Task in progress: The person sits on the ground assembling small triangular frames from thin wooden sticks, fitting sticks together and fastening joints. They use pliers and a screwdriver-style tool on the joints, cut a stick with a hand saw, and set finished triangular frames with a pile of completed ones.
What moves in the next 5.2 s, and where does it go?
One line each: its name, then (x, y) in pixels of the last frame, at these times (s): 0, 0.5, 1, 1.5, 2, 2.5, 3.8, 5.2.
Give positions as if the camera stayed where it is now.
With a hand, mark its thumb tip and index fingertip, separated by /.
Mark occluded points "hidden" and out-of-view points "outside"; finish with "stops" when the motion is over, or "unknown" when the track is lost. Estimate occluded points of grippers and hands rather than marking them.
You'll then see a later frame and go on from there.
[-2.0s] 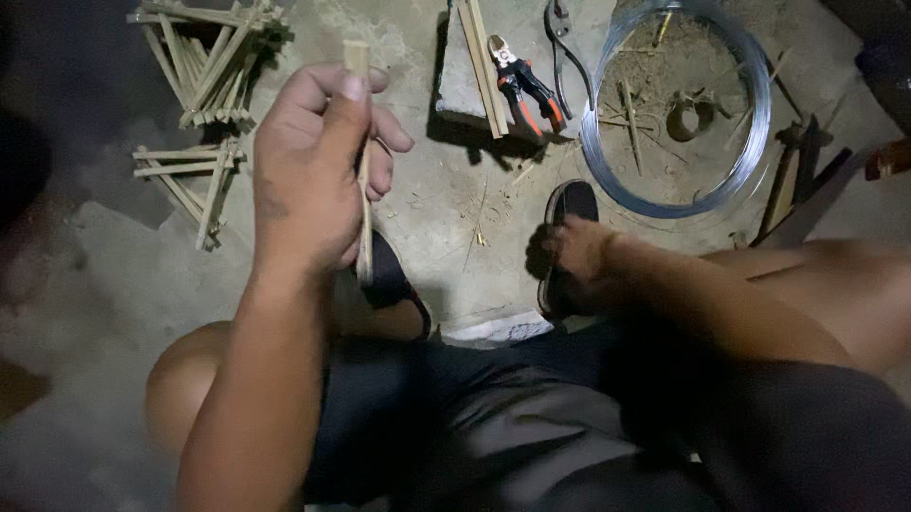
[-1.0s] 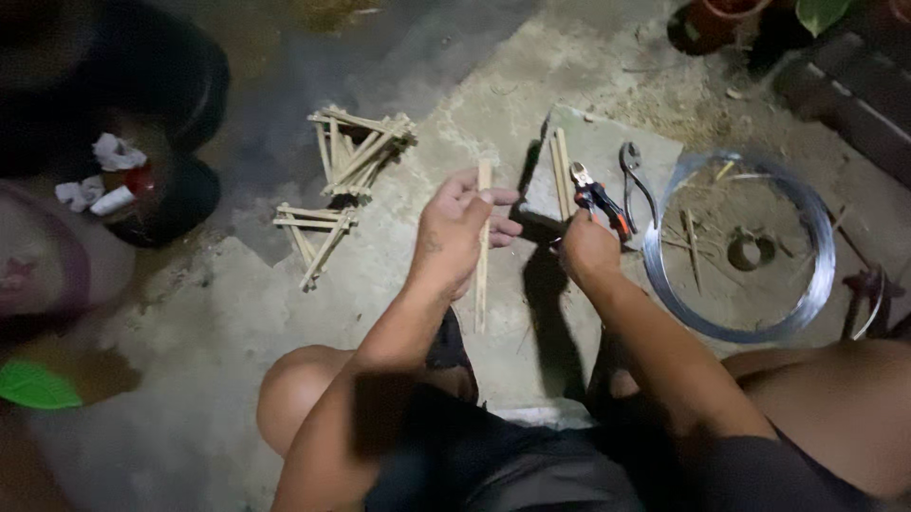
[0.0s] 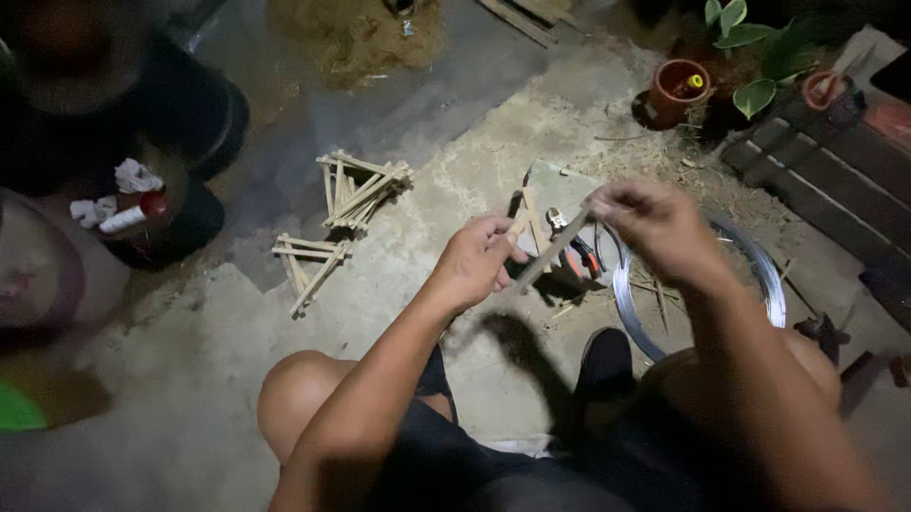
thin flat wooden stick: (484, 292) (506, 258) (510, 269) (487, 257) (493, 293) (486, 258) (479, 246) (508, 261)
thin flat wooden stick: (555, 247) (516, 300) (522, 313) (544, 303) (534, 244) (527, 279) (538, 275) (544, 314)
left hand: (511, 237)/(519, 232) (528, 258)/(532, 251) (535, 271)/(530, 264) (509, 228)/(512, 234) (521, 261)/(521, 262) (500, 231)/(506, 225) (505, 228)/(510, 229) (537, 258)/(533, 269)
right hand: (600, 197)/(594, 193) (543, 234)/(538, 232) (542, 258)/(537, 248) (539, 267)/(539, 276) (533, 237)/(538, 251) (525, 261)/(523, 267) (538, 266)/(530, 273) (557, 261)/(559, 278)

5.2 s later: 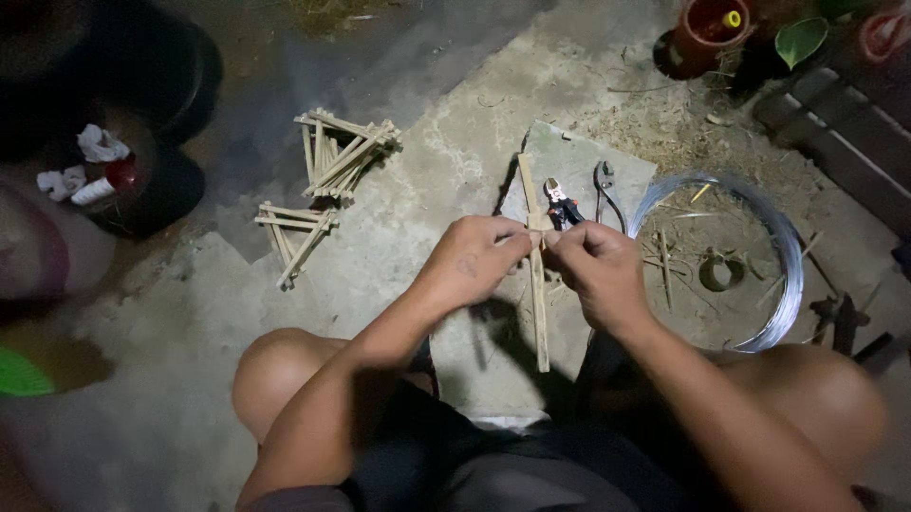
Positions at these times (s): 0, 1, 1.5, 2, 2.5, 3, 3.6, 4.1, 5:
thin flat wooden stick: (501, 239) (501, 246) (516, 240) (503, 271) (465, 279) (459, 264) (494, 260) (505, 262) (466, 300)
thin flat wooden stick: (539, 293) (533, 299) (551, 294) (532, 338) (512, 320) (507, 304) (520, 323) (531, 336) (508, 353)
short piece of thin wire: hidden hidden hidden (553, 273) (542, 272) (536, 251) (541, 260) (545, 266) (529, 294)
left hand: (532, 237)/(529, 246) (535, 245)/(529, 252) (546, 239)/(543, 240) (537, 279)/(532, 287) (529, 287)/(522, 288) (532, 265)/(517, 267) (534, 265)/(524, 272) (536, 264)/(526, 286) (529, 312)/(518, 310)
right hand: (555, 237)/(557, 255) (555, 251)/(564, 272) (579, 246)/(586, 264) (555, 264)/(550, 266) (540, 258)/(542, 250) (551, 259)/(550, 260) (559, 270)/(552, 267) (558, 282)/(555, 275) (529, 276)/(527, 278)

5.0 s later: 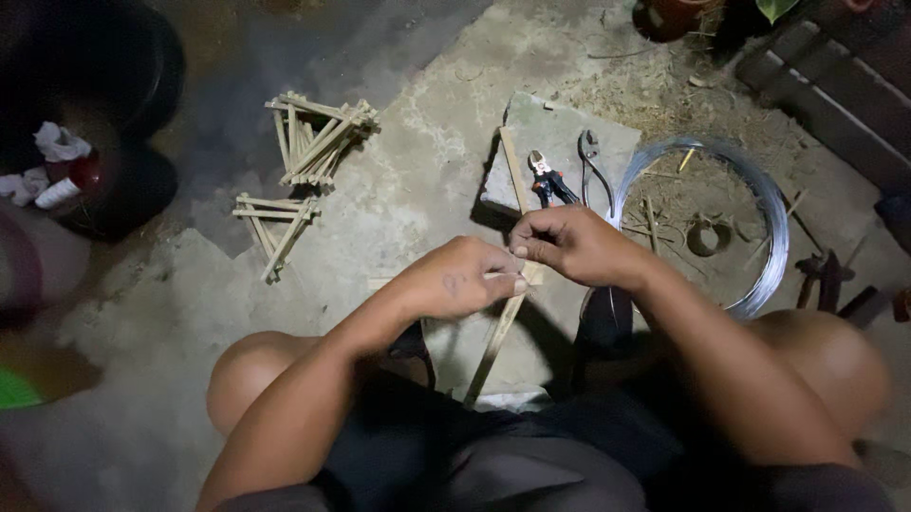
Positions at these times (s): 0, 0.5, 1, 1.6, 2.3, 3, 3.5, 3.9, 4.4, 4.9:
thin flat wooden stick: (455, 280) (445, 270) (444, 265) (444, 265) (446, 258) (447, 258) (432, 217) (422, 249) (421, 219) (427, 224)
thin flat wooden stick: (501, 330) (497, 306) (497, 296) (495, 305) (498, 296) (500, 299) (481, 255) (489, 281) (481, 255) (491, 259)
orange and black wire cutters: (549, 185) (549, 185) (549, 185) (549, 185) (549, 185) (549, 185) (549, 185) (547, 188) (562, 177) (515, 226)
short piece of thin wire: (518, 270) (510, 249) (515, 236) (510, 243) (518, 236) (512, 235) (470, 196) (482, 221) (468, 186) hidden
left hand: (519, 288)/(508, 287) (511, 263)/(507, 260) (513, 246)/(503, 252) (516, 254)/(501, 256) (517, 249)/(506, 253) (516, 245)/(507, 247) (480, 201)/(470, 210) (495, 223)/(489, 222) (472, 188)/(467, 201) (486, 200)/(479, 211)
right hand: (518, 252)/(516, 254) (526, 253)/(522, 241) (530, 233)/(530, 233) (539, 260)/(517, 239) (535, 248)/(530, 234) (534, 249)/(521, 239) (604, 180)/(604, 183) (554, 180)/(581, 168) (543, 198)/(549, 196) (523, 263)/(520, 211)

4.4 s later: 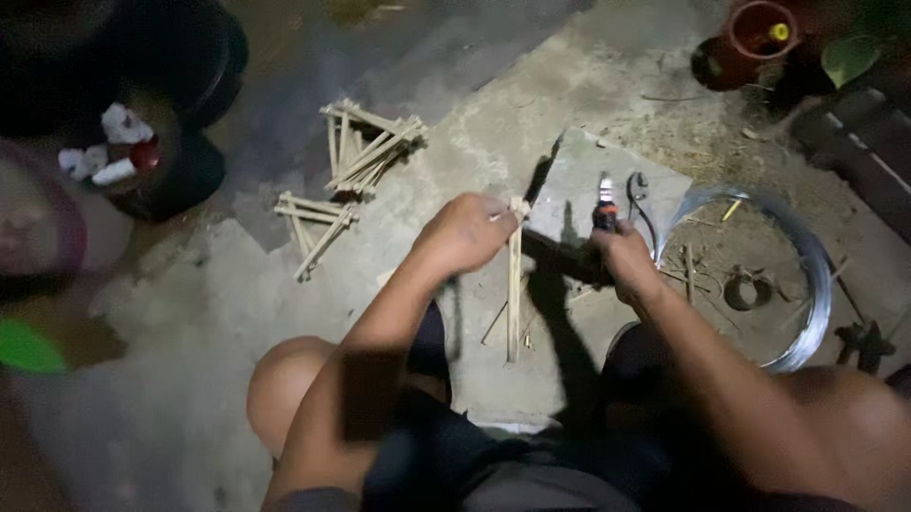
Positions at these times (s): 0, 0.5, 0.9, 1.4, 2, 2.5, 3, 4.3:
thin flat wooden stick: (458, 239) (463, 244) (466, 249) (466, 252) (466, 249) (455, 270) (464, 246) (460, 211)
thin flat wooden stick: (514, 282) (523, 287) (524, 296) (521, 296) (510, 291) (514, 308) (520, 292) hidden
orange and black wire cutters: (605, 215) (557, 261) (557, 259) (556, 259) (587, 232) (596, 238) stops
gray metal pliers: (641, 208) (641, 208) (641, 208) (641, 208) (641, 208) (641, 210) (675, 209) (596, 263)
short piece of thin wire: (510, 212) hidden hidden hidden (511, 230) (513, 247) (511, 228) hidden
left hand: (514, 216)/(506, 226) (525, 228)/(515, 237) (533, 230)/(518, 240) (531, 231)/(514, 240) (515, 236)/(507, 238) (518, 254)/(511, 259) (524, 231)/(519, 236) (534, 204)/(529, 187)
right hand: (579, 231)/(584, 229) (554, 294)/(555, 241) (554, 291)/(561, 232) (555, 289)/(553, 258) (574, 247)/(601, 229) (609, 222)/(658, 216) (655, 202)/(666, 208) (571, 283)/(556, 226)

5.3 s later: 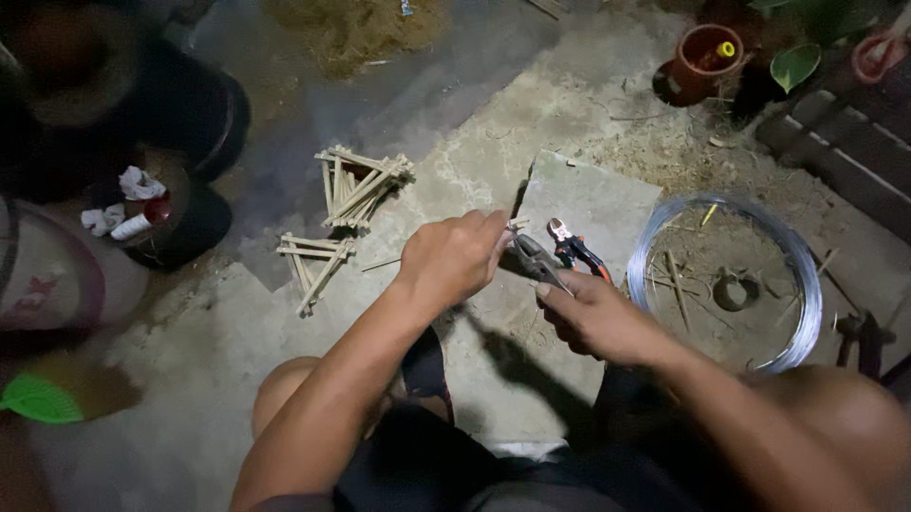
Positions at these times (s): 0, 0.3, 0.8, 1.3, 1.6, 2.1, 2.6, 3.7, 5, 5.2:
thin flat wooden stick: (441, 246) (437, 259) (434, 253) (453, 256) (444, 267) (455, 256) (459, 252) (457, 251) (461, 252) (467, 253)
thin flat wooden stick: hidden hidden (483, 266) (498, 278) hidden hidden hidden (510, 267) (503, 266) (515, 267)
gray metal pliers: (542, 267) (543, 273) (554, 272) (548, 293) (547, 292) (554, 289) (557, 289) (556, 292) (557, 292) (549, 289)
left hand: (507, 237)/(500, 224) (501, 252)/(488, 247) (495, 234)/(490, 228) (506, 243)/(509, 227) (504, 248)/(506, 233) (505, 251)/(520, 223) (510, 244)/(523, 222) (513, 247)/(529, 226) (503, 235)/(514, 215) (509, 238)/(519, 213)
right hand: (539, 289)/(551, 312) (553, 292)/(568, 285) (554, 301)/(551, 287) (556, 311)/(521, 298) (549, 308)/(533, 314) (570, 301)/(526, 289) (571, 302)/(525, 291) (576, 306)/(536, 300) (560, 315)/(528, 288) (564, 313)/(523, 296)

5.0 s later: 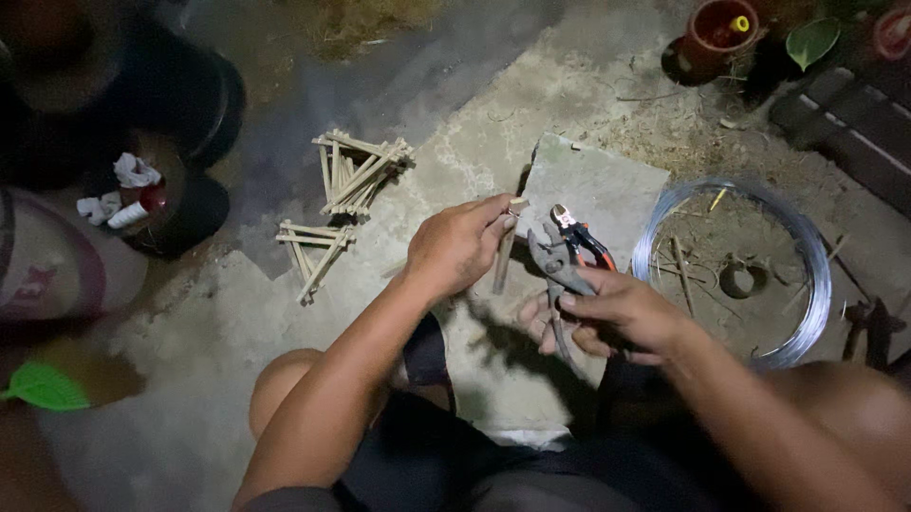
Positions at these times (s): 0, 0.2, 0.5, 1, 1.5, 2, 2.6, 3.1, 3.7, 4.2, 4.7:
thin flat wooden stick: (463, 239) (469, 240) (465, 242) (460, 237) (447, 252) (455, 236) (470, 242) (448, 250) (464, 239) (469, 240) (454, 250)
thin flat wooden stick: (505, 253) (517, 255) (516, 257) (514, 253) (484, 275) (507, 244) hidden hidden hidden hidden hidden
gray metal pliers: (561, 280) (551, 278) (554, 274) (557, 270) (553, 257) (554, 277) (550, 259) (544, 249) (547, 264) stops
left hand: (506, 222)/(516, 201) (511, 224)/(522, 199) (513, 229)/(525, 201) (514, 228)/(530, 203) (504, 238)/(500, 237) (499, 221)/(503, 199) (509, 221)/(517, 199) (494, 229)/(491, 222) (507, 214)/(513, 188) (509, 216)/(517, 191) (504, 228)/(507, 211)
right hand: (563, 303)/(531, 276) (567, 302)/(525, 284) (566, 295)/(523, 277) (560, 290)/(520, 283) (585, 284)/(579, 267) (564, 296)/(526, 277) (560, 283)/(513, 276) (567, 279)/(565, 252) (558, 276)/(510, 273) (559, 275)/(513, 276) (539, 281)/(535, 296)

